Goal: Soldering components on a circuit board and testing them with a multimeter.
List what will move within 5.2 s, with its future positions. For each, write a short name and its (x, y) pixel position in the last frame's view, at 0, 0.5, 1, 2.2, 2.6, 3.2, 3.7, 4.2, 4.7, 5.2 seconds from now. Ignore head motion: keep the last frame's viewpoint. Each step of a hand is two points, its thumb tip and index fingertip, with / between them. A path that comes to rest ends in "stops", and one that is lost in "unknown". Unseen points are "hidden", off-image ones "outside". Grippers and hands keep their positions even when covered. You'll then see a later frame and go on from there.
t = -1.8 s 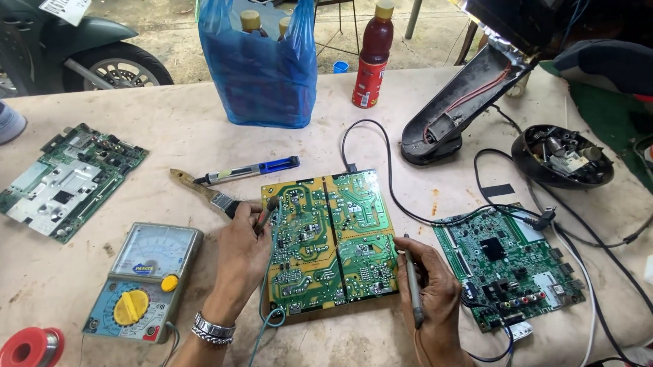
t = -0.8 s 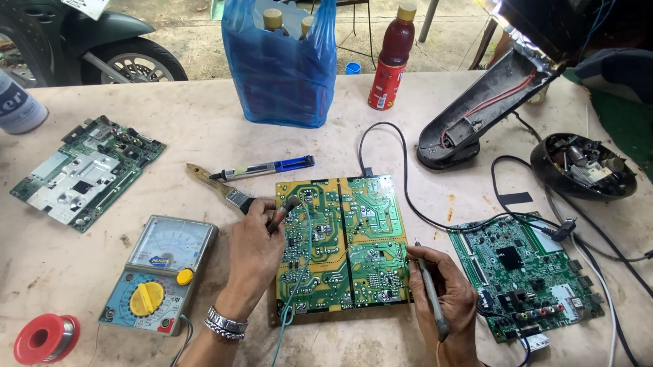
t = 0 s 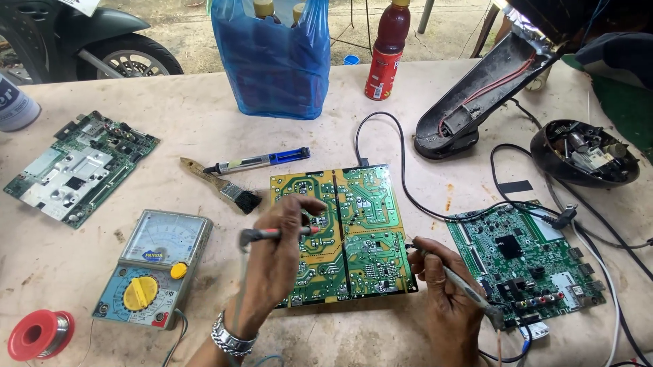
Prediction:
red-tipped gray probe with teal lead: (278, 233) (326, 260) (324, 261) (321, 238) (324, 240) (309, 230) (294, 222) (296, 223) (296, 223) (302, 227)
black-tipped gray probe with orange lead: (459, 283) (436, 282) (430, 279) (436, 282) (472, 256) (455, 272) (446, 271) stops
left hand: (289, 201)/(323, 213) (357, 246)/(362, 242) (354, 249)/(361, 243) (361, 244)/(358, 248) (361, 246)/(357, 251) (349, 230)/(346, 240) (332, 217)/(332, 226) (333, 220)/(333, 228) (333, 219)/(334, 229) (337, 222)/(337, 234)
right hand: (428, 259)/(421, 240) (401, 263)/(391, 253) (397, 262)/(390, 253) (406, 261)/(397, 253) (440, 236)/(428, 232) (425, 254)/(414, 245) (414, 256)/(405, 248) stops

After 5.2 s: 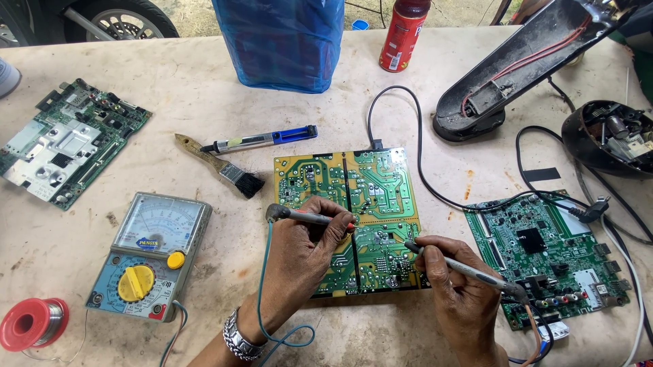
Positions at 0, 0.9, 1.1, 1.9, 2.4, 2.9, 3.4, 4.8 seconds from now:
red-tipped gray probe with teal lead: (310, 218) (340, 238) (340, 238) (338, 234) (337, 234) (343, 233) (338, 233) (348, 236)
black-tipped gray probe with orange lead: (464, 269) (451, 276) (450, 275) (448, 272) (448, 272) (450, 269) (451, 271) (453, 266)
left hand: (349, 214)/(349, 226) (377, 241)/(373, 246) (376, 240)/(373, 246) (377, 239)/(371, 246) (376, 238)/(373, 245) (377, 235)/(371, 246) (377, 237)/(372, 244) (377, 243)/(373, 244)
right hand: (431, 250)/(420, 240) (413, 256)/(404, 251) (412, 257)/(404, 252) (412, 257)/(404, 250) (411, 257)/(402, 250) (413, 254)/(408, 251) (411, 257)/(404, 249) (414, 247)/(411, 243)

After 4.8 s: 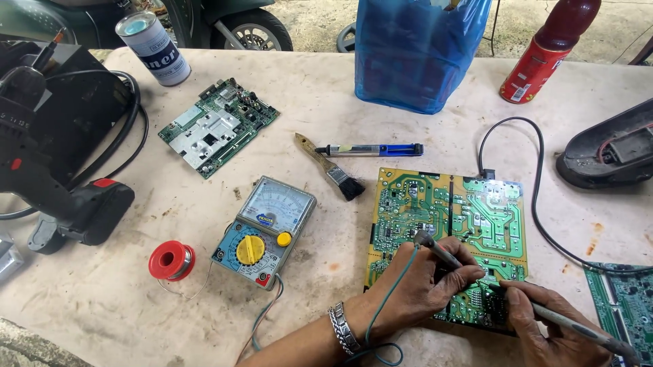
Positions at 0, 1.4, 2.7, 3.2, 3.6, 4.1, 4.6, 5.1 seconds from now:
red-tipped gray probe with teal lead: (447, 256) (417, 230) stops
left hand: (481, 271)/(473, 271) (458, 238)/(453, 250) stops

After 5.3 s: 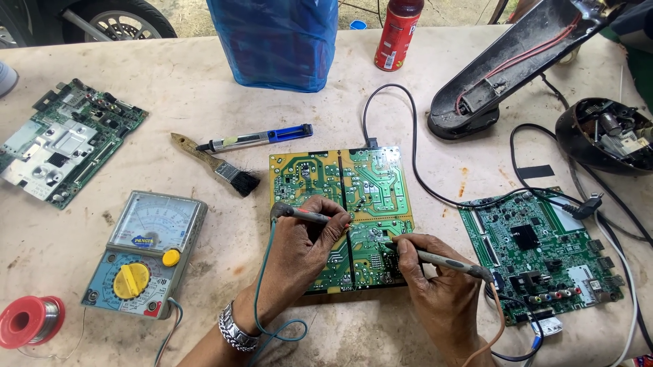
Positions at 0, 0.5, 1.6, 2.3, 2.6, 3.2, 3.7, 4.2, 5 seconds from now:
red-tipped gray probe with teal lead: (310, 216) (311, 216) (312, 217) (261, 201) (245, 198) (239, 198) (240, 193) (243, 192) (245, 190)
black-tipped gray probe with orange lead: (439, 260) (435, 263) (439, 263) (436, 261) (460, 259) (444, 239) (441, 242) (441, 241) (436, 239)
left hand: (348, 214)/(344, 227) (349, 215)/(346, 228) (348, 215)/(346, 228) (293, 183)/(305, 178) (263, 172)/(279, 168) (255, 171)/(272, 162) (258, 169)/(274, 159) stops
right hand: (403, 247)/(397, 243) (399, 249)/(395, 244) (401, 251)/(397, 245) (403, 248)/(399, 238) (426, 242)/(418, 230) (410, 228)/(398, 228) (409, 234)/(401, 232) (408, 231)/(401, 229) (404, 231)/(397, 232)

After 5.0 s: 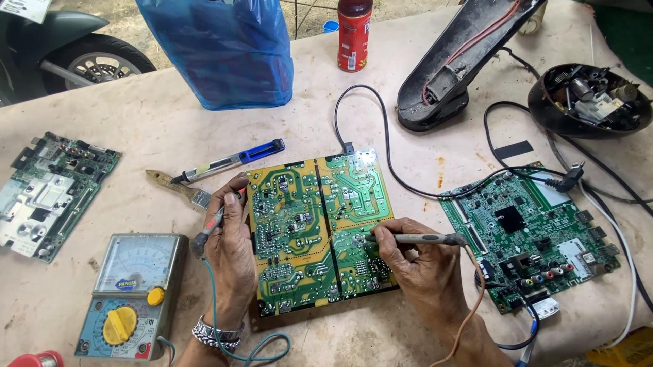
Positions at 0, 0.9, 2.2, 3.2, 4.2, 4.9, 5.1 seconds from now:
black-tipped gray probe with orange lead: (415, 239) (422, 240) (425, 228) (417, 235) (417, 237) (418, 237) (424, 236)

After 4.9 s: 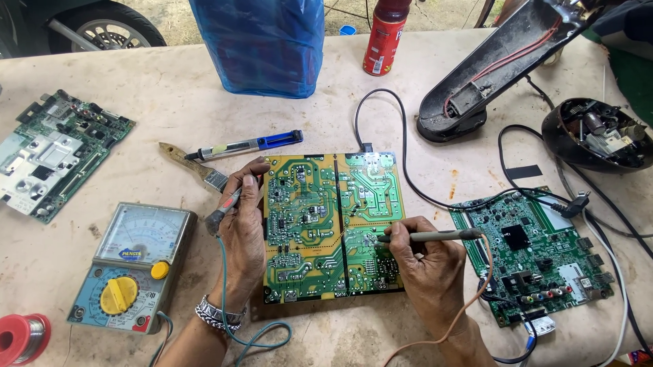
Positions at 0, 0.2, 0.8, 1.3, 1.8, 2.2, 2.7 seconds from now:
red-tipped gray probe with teal lead: (229, 203) (227, 204) (229, 204) (232, 201) (234, 194) (229, 199) (206, 194)
black-tipped gray probe with orange lead: (430, 236) (435, 236) (428, 237) (414, 304) (442, 232) (493, 250) (438, 271)
left hand: (248, 178)/(268, 170) (246, 177)/(267, 168) (249, 177)/(268, 170) (248, 176)/(266, 169) (250, 170)/(269, 165) (242, 170)/(257, 159) (210, 165)/(225, 158)
right hand: (397, 226)/(390, 234) (401, 225)/(393, 231) (399, 227)/(392, 233) (376, 275)/(368, 254) (406, 227)/(396, 218) (465, 224)/(467, 204) (461, 266)/(445, 232)

